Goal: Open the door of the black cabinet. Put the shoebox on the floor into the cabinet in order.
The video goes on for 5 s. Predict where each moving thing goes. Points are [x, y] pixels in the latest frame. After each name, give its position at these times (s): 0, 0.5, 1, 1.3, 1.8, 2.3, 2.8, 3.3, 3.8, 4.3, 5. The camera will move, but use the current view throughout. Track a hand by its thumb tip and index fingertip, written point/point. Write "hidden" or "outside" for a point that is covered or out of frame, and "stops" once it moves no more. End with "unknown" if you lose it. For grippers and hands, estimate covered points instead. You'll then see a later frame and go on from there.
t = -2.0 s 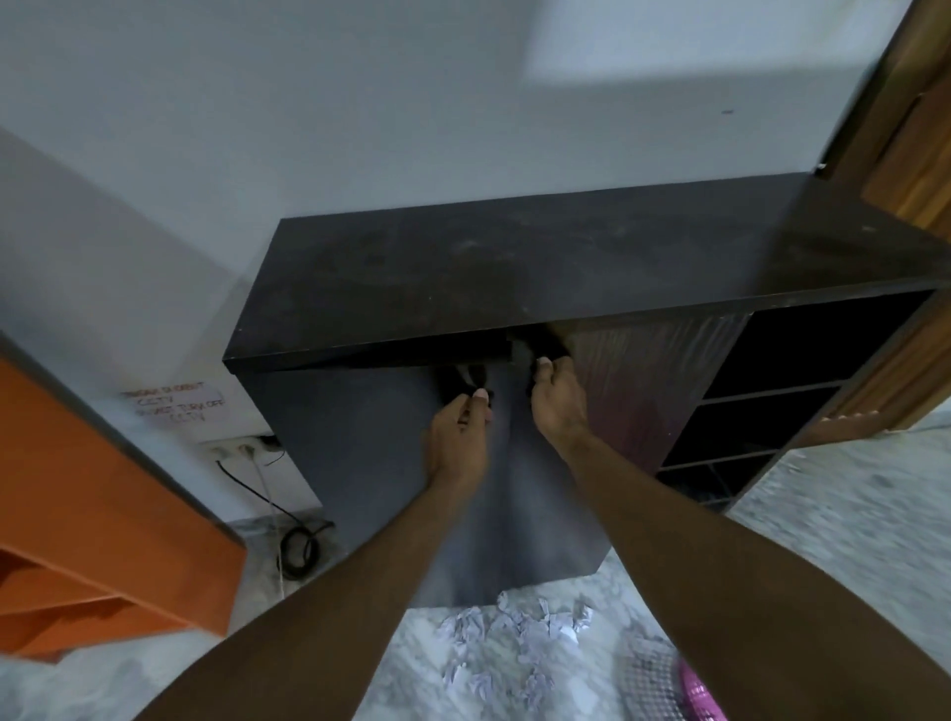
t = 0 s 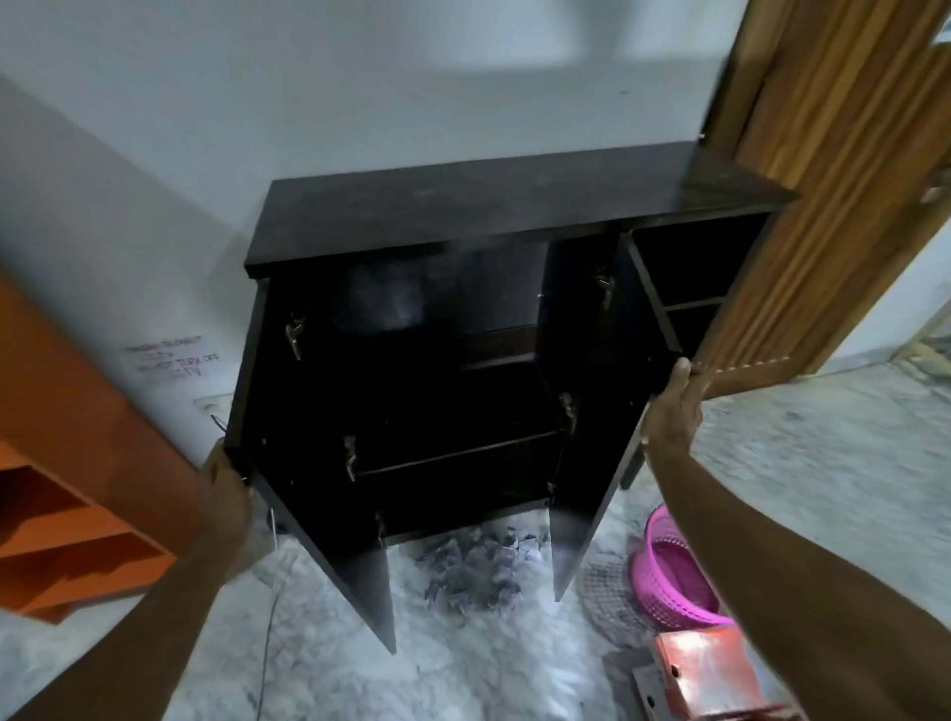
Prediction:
black cabinet door: [612, 409] [666, 402] [694, 417] stops
dark Onitsuka Tiger shoebox: hidden hidden hidden outside outside outside outside outside [527, 688] [499, 578] [442, 510]
right hand: [681, 359]/[683, 364] [745, 372]/[747, 378] [718, 419]/[738, 422] [735, 486]/[749, 477] outside outside outside outside outside [556, 604]/[562, 596] [475, 500]/[478, 499]

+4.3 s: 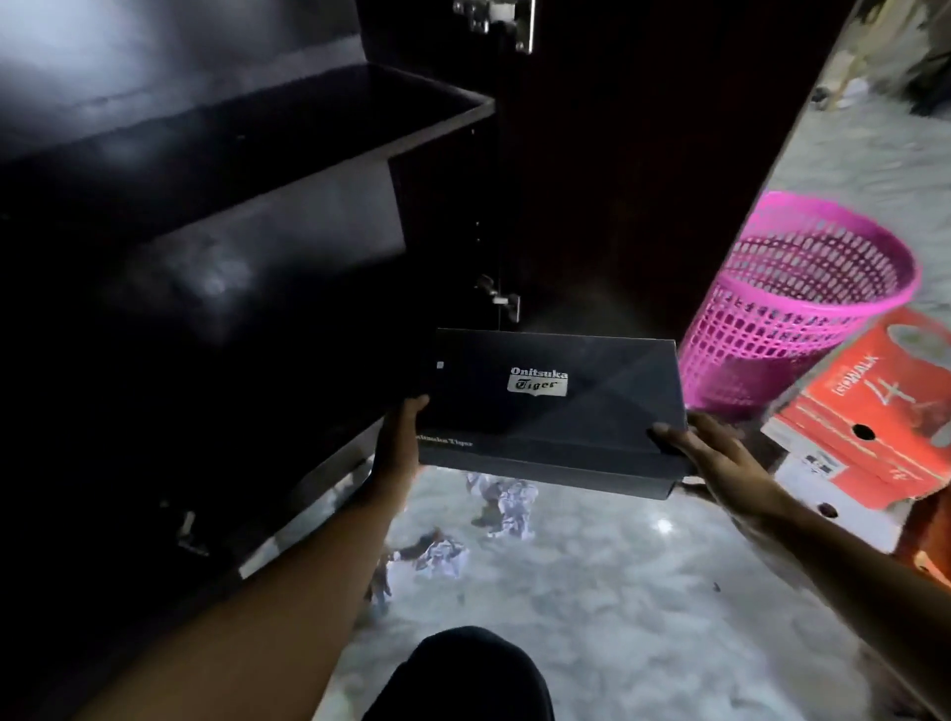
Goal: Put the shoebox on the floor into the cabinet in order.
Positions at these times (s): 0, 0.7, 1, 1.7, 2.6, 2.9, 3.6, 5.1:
dark Onitsuka Tiger shoebox: [542, 404] [308, 397] [278, 414] [300, 426] stops
plain tan cardboard shoebox: outside outside outside outside outside outside [826, 543] [232, 389]
left hand: [423, 401]/[434, 399] [235, 454]/[227, 473] [222, 461]/[206, 486] [329, 434]/[321, 447] outside outside [682, 469]/[654, 468] [192, 451]/[172, 491]
right hand: [658, 426]/[653, 407] [380, 356]/[385, 360] [353, 367]/[365, 373] [417, 357]/[422, 352] outside outside [888, 629]/[882, 630] [327, 346]/[337, 342]

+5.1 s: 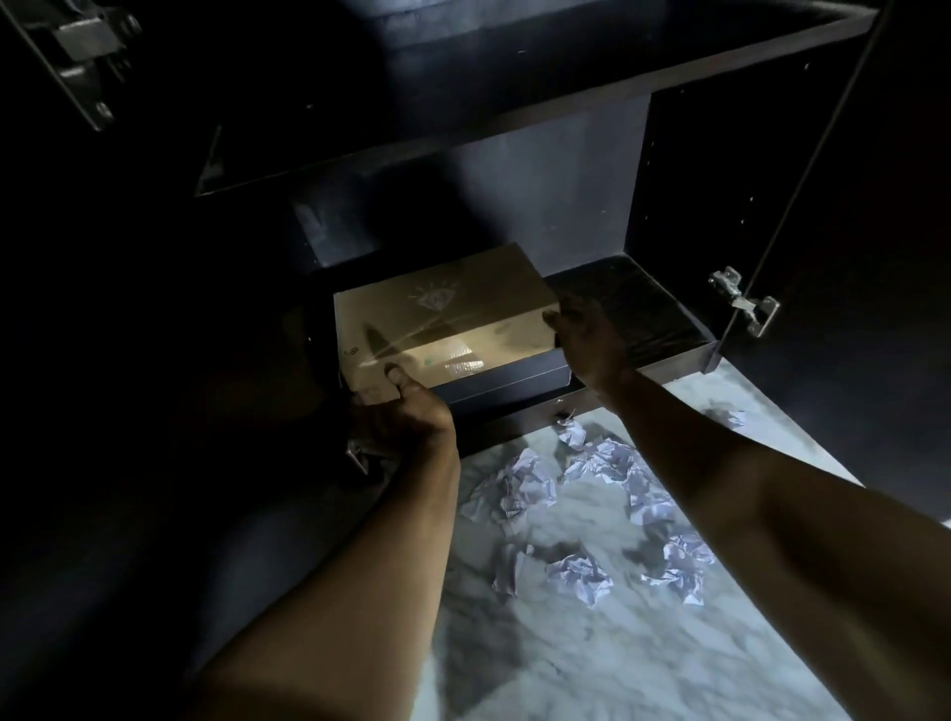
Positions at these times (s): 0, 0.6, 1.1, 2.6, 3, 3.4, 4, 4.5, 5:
plain tan cardboard shoebox: [443, 317] [463, 358] stops
black patterned Foamies shoebox: hidden hidden hidden [889, 427] [542, 244] [432, 259] [452, 284] stops
left hand: [383, 370]/[357, 401] [824, 451]/[822, 459] outside [617, 375]/[613, 374] [394, 273]/[378, 277] [330, 279]/[307, 312] [558, 320]/[531, 326] outside outside
right hand: [533, 302]/[540, 302] outside unknown

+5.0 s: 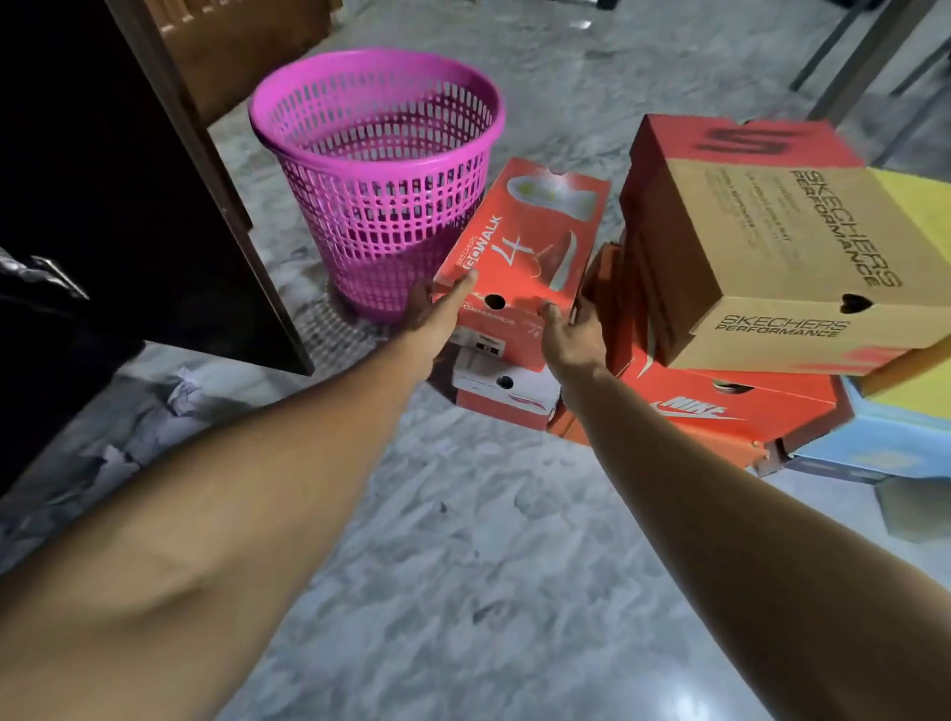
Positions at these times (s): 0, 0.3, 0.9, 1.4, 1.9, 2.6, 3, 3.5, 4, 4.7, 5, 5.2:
orange GoWalk 4 shoebox: [523, 253] [492, 309] [387, 500] [99, 460] outside outside outside outside stops
white Skechers ArchFit shoebox: [505, 387] [505, 387] [505, 387] [505, 387] [505, 387] [505, 387] [505, 387] [505, 387] [507, 339] [426, 440] [381, 534] [281, 571]
left hand: [480, 263]/[436, 289] [430, 339]/[406, 345] [276, 423]/[310, 436] outside outside outside outside [380, 376]/[376, 352] [474, 356]/[459, 348] [354, 479]/[357, 447] [307, 426]/[320, 405] [215, 459]/[239, 431]
right hand: [546, 301]/[573, 299] [538, 329]/[548, 340] [438, 399]/[427, 399] [197, 436]/[210, 424] [41, 372]/[58, 388] outside [10, 357]/[54, 366] [441, 370]/[442, 357] [509, 365]/[527, 354] [494, 382]/[508, 386] [431, 433]/[438, 410] [330, 440]/[343, 405]

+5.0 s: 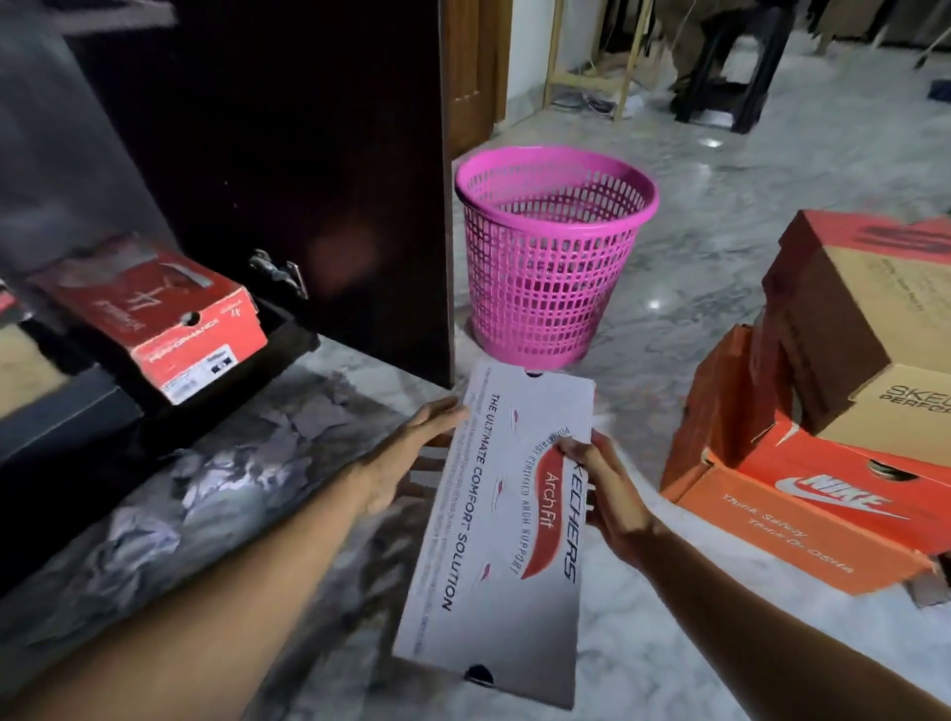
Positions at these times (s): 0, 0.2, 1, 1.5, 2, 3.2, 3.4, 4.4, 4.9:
white Skechers ArchFit shoebox: [505, 528] [433, 521] [154, 263] [56, 225] [63, 204] hidden hidden [85, 231] [85, 231]
tan and red Skechers Performance shoebox: [877, 320] [877, 320] hidden hidden hidden outside outside [716, 262] outside
left hand: [472, 410]/[471, 404] [402, 417]/[408, 409] [92, 232]/[43, 240] [95, 287]/[97, 252] [181, 287]/[144, 239] outside/[899, 307] [950, 313]/[878, 303] [491, 78]/[507, 156] outside
right hand: [563, 447]/[563, 435] [485, 428]/[488, 408] [271, 271]/[258, 272] [122, 221]/[179, 266] [175, 203]/[236, 255] outside outside [822, 190]/[785, 188] unknown

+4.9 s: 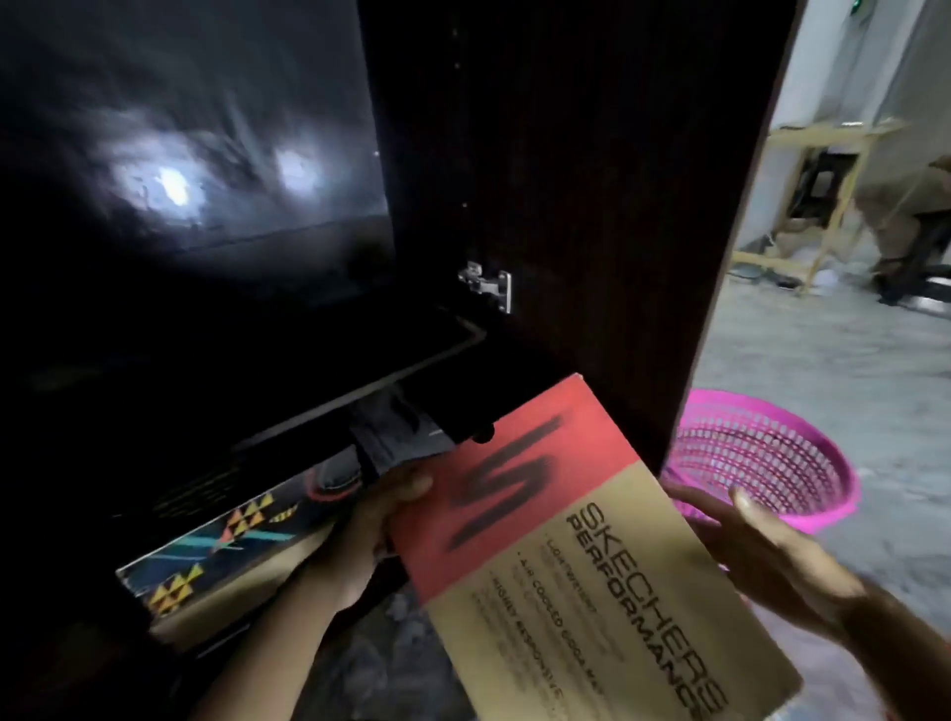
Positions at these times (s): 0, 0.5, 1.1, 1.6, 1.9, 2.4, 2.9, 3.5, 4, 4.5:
tan and red Skechers Performance shoebox: [580, 572] [284, 373] [155, 387] stops
left hand: [441, 492]/[456, 474] [115, 411]/[144, 421] [75, 447]/[32, 471] [90, 454]/[4, 489] [273, 489]/[257, 473] [688, 561]/[703, 558] outside outside [823, 691]/[800, 675] [758, 574]/[727, 529]

